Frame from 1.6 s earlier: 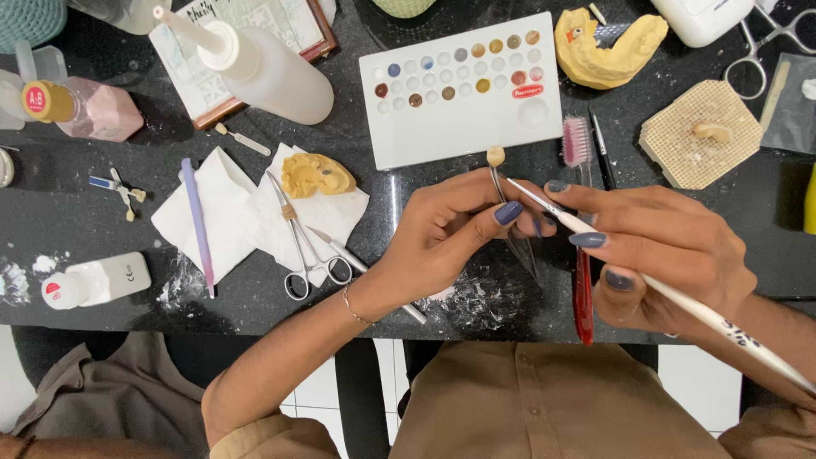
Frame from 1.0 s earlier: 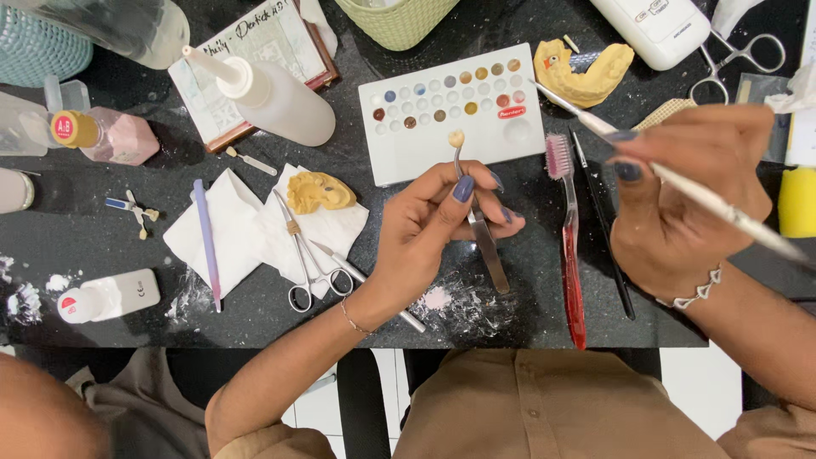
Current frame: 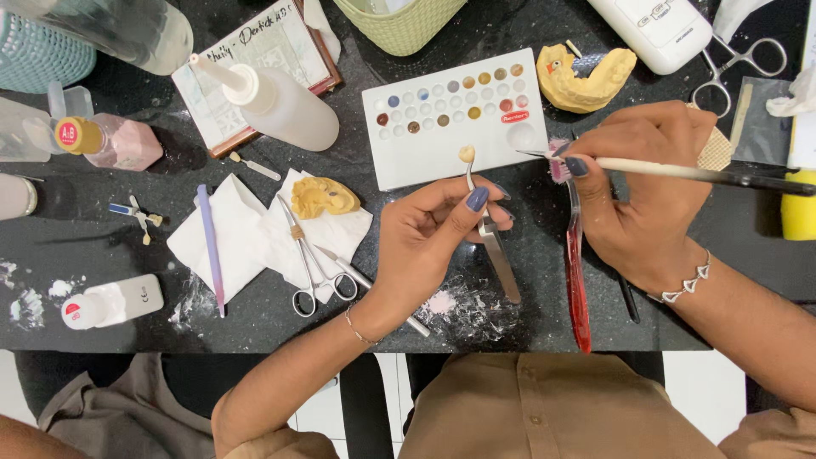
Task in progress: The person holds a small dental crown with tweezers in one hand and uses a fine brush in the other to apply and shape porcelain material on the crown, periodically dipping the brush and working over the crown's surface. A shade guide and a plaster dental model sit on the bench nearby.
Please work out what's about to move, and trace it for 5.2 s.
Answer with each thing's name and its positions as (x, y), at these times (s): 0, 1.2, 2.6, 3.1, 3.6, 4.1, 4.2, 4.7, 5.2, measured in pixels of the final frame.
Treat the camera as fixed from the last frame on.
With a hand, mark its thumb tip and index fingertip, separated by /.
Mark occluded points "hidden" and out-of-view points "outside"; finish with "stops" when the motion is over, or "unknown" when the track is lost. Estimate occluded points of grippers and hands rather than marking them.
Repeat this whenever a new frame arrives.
white-handled fine brush: (666, 171) (637, 289) (639, 292) (640, 289) (631, 286) (627, 283) (632, 287) (627, 292) (622, 291)
left hand: (477, 199)/(499, 193) (490, 211)/(505, 194) (495, 209)/(508, 194) (493, 209)/(508, 192) (488, 206)/(508, 191) stops
right hand: (571, 158)/(582, 159) (564, 255)/(570, 246) (568, 255)/(573, 245) (565, 262)/(575, 247) (563, 260)/(578, 238) (558, 257)/(572, 248) (561, 254)/(569, 239) (554, 264)/(561, 250) (557, 261)/(559, 250)

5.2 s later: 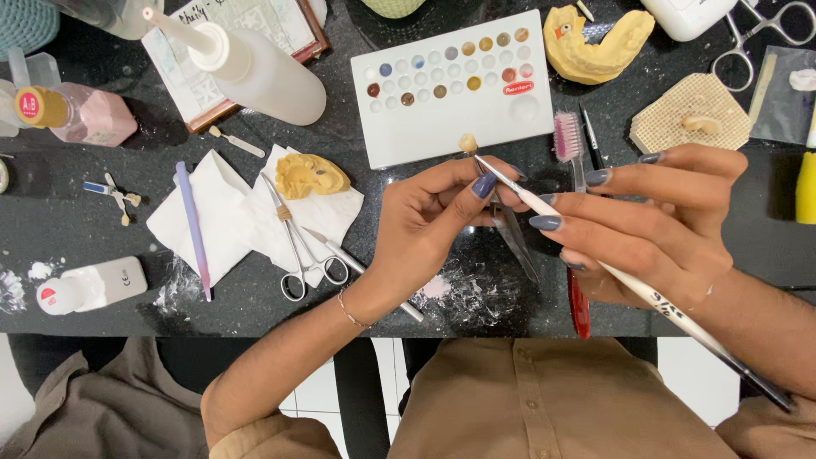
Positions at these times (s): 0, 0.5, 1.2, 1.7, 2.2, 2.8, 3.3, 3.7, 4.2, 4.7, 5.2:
white-handled fine brush: (625, 277) (661, 282) (678, 338) (683, 355) (674, 349) (696, 283) (698, 93) (667, 96) (664, 99) (692, 224) (691, 154)
curved metal tweezers: (501, 217) (492, 206) (479, 201) (489, 212) (489, 208) (456, 187) (442, 178) (440, 175) (441, 171) (447, 206) (461, 206)
small ivory dental crown: (468, 143) (474, 128) (509, 197) (515, 218) (514, 216) (471, 187) (456, 167) (458, 169) (457, 163) (466, 212) (481, 220)
left hand: (484, 188)/(509, 176) (481, 178)/(502, 162) (485, 197)/(501, 179) (483, 208)/(506, 191) (483, 207)/(506, 190) (454, 184)/(470, 168) (438, 172)/(453, 166) (445, 174)/(449, 156) (446, 174)/(454, 145) (455, 200)/(458, 191) (451, 189)/(469, 186)
right hand: (558, 245)/(560, 234) (606, 254)/(614, 248) (644, 343)/(638, 299) (658, 369)/(647, 317) (644, 363)/(640, 320) (644, 251)/(665, 286) (592, 90)/(604, 99) (580, 105)/(592, 104) (585, 113)/(593, 114) (610, 205)/(620, 187) (673, 152)/(695, 133)

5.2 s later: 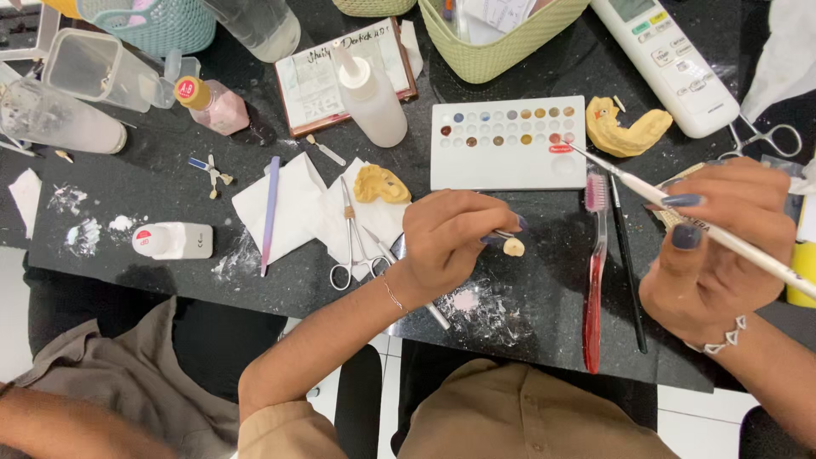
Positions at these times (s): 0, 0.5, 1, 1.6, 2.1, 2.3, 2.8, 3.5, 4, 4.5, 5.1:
white-handled fine brush: (695, 222) (682, 310) (688, 377) (687, 369) (685, 376) (686, 377) (684, 217) (623, 208) (699, 381) (687, 367) (681, 374)
curved metal tweezers: (497, 233) (501, 253) (511, 257) (518, 262) (518, 260) (517, 259) (471, 235) (479, 224) (505, 241) (510, 243) (509, 245)
small ivory dental crown: (513, 247) (514, 266) (528, 272) (538, 275) (537, 274) (536, 272) (483, 241) (495, 231) (524, 251) stops
left hand: (489, 219)/(508, 216) (498, 244)/(511, 237) (507, 249)/(518, 245) (515, 257)/(524, 249) (516, 256)/(525, 248) (516, 253)/(526, 248) (476, 225)/(487, 222) (484, 219)/(490, 213) (495, 235)/(508, 228) stops
right hand: (680, 218)/(699, 206) (689, 336)/(713, 324) (692, 381)/(708, 393) (736, 406)/(711, 386) (712, 406)/(703, 388) (717, 411)/(705, 390) (615, 206)/(633, 202) (592, 196)/(601, 193) (704, 390)/(720, 399) (718, 410)/(702, 383) (708, 403)/(689, 389)

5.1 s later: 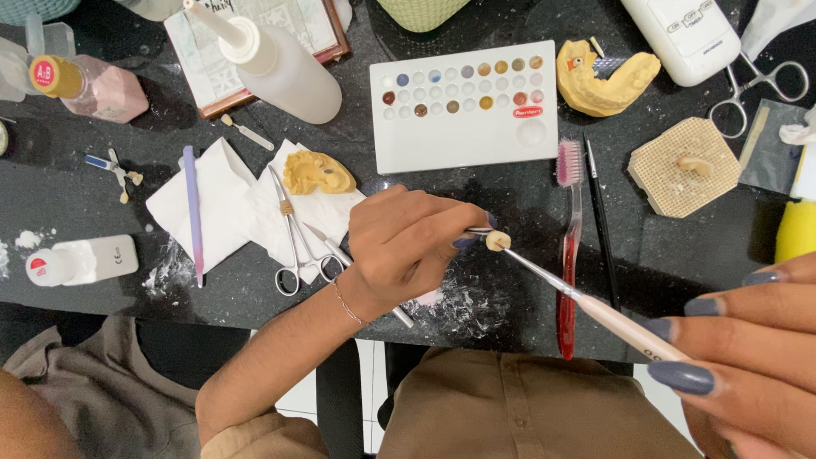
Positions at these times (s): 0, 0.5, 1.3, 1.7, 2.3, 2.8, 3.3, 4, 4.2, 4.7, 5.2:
white-handled fine brush: (660, 351) (660, 359) (638, 360) (641, 362) (651, 359) (642, 359) (645, 360) stops
small ivory dental crown: (497, 240) (498, 240) (498, 226) (499, 224) (498, 224) (499, 222) (502, 222) stops
left hand: (458, 219)/(476, 216) (453, 222)/(476, 215) (454, 219)/(475, 203) (451, 220)/(474, 202) (450, 215)/(473, 200) (453, 215)/(475, 203) (461, 216)/(478, 201) stops
right hand: (687, 380)/(669, 366) (672, 379)/(671, 376) (679, 404)/(665, 383) (677, 399)/(668, 399) (676, 402)/(671, 380) (681, 408)/(666, 383) (682, 419)/(662, 395) (681, 399)/(675, 383) (681, 428)/(663, 392) (671, 415)/(658, 387) (684, 424)/(670, 394)

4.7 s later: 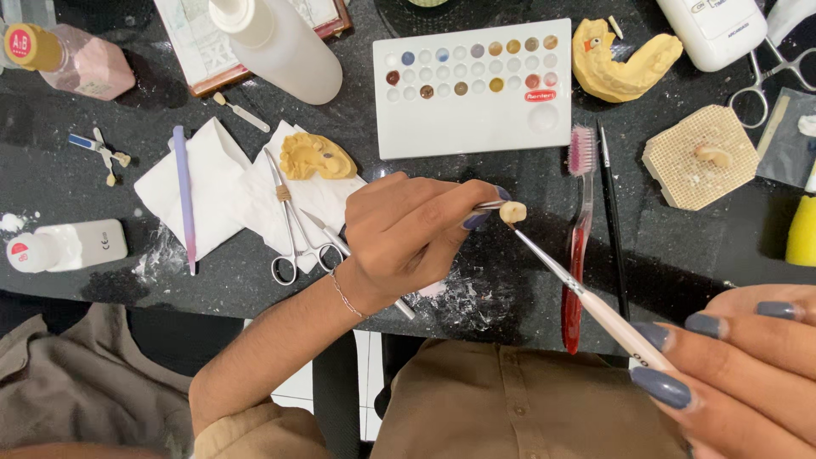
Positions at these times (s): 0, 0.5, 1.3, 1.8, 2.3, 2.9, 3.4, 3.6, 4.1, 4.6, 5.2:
white-handled fine brush: (650, 357) (653, 358) (658, 359) (653, 362) (654, 365) (644, 320) (645, 309) (639, 311) (652, 310) (658, 317) (648, 313)
curved metal tweezers: (486, 205) (488, 206) (489, 206) (484, 208) (486, 210) (467, 170) (475, 169) stops
small ivory dental crown: (513, 212) (514, 212) (514, 212) (511, 216) (513, 217) (489, 155) (500, 155) stops
left hand: (463, 204)/(490, 189) (466, 203)/(489, 192) (459, 207)/(490, 191) (468, 209)/(484, 192) (465, 207)/(487, 193) (463, 176)/(470, 149) (472, 177)/(479, 150) stops
right hand: (677, 411)/(663, 383) (690, 421)/(675, 390) (665, 394)/(673, 381) (659, 395)/(670, 393) (678, 401)/(678, 380) (649, 365)/(667, 346) (627, 364)/(640, 328) (633, 358)/(648, 329) (652, 353)/(667, 332) (648, 361)/(661, 340) (644, 366)/(664, 347)

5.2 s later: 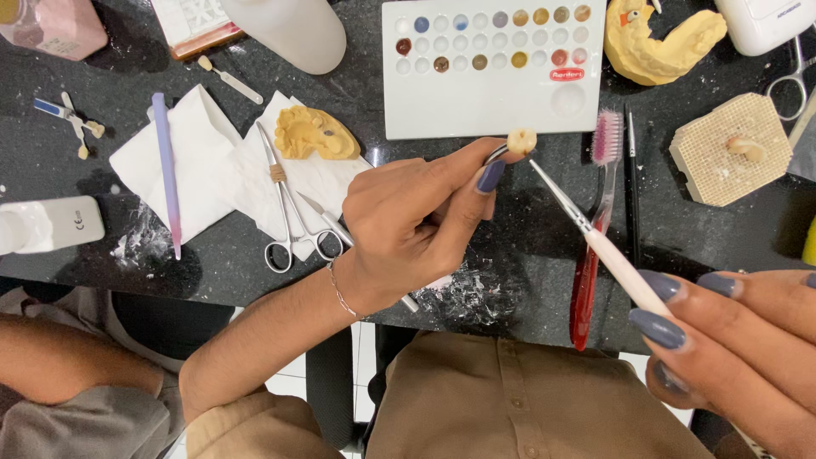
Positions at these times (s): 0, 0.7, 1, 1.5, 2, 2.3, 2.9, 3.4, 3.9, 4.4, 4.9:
white-handled fine brush: (658, 310) (562, 246) (481, 258) (482, 251) (768, 183) (782, 191) (765, 203) (749, 203) (695, 282) (661, 294) (649, 295)
curved metal tweezers: (492, 157) (332, 178) (301, 254) (425, 113) (440, 81) (469, 125) (489, 182) (506, 203) (493, 207) (496, 217) (492, 215)
small ivory dental crown: (520, 142) (332, 131) (325, 260) (520, 99) outside (527, 5) (541, 64) (515, 102) (526, 100) (536, 113) (533, 113)
left hand: (486, 166)/(497, 137) (336, 146)/(373, 129) (336, 232)/(380, 196) (462, 113)/(484, 72) (452, 52)/(494, 14) (473, 98)/(519, 74) (482, 136)/(552, 147) (507, 184)/(546, 179) (477, 156)/(513, 206) (482, 167)/(513, 223) (482, 169)/(508, 223)
right hand: (649, 363)/(673, 345) (530, 233)/(516, 212) (481, 267)/(445, 236) (485, 255)/(451, 230) (688, 249)/(716, 223) (715, 243)/(768, 180) (715, 207)/(725, 148) (700, 223)/(736, 182) (645, 291)/(677, 264) (640, 349)/(669, 317) (646, 351)/(650, 312)

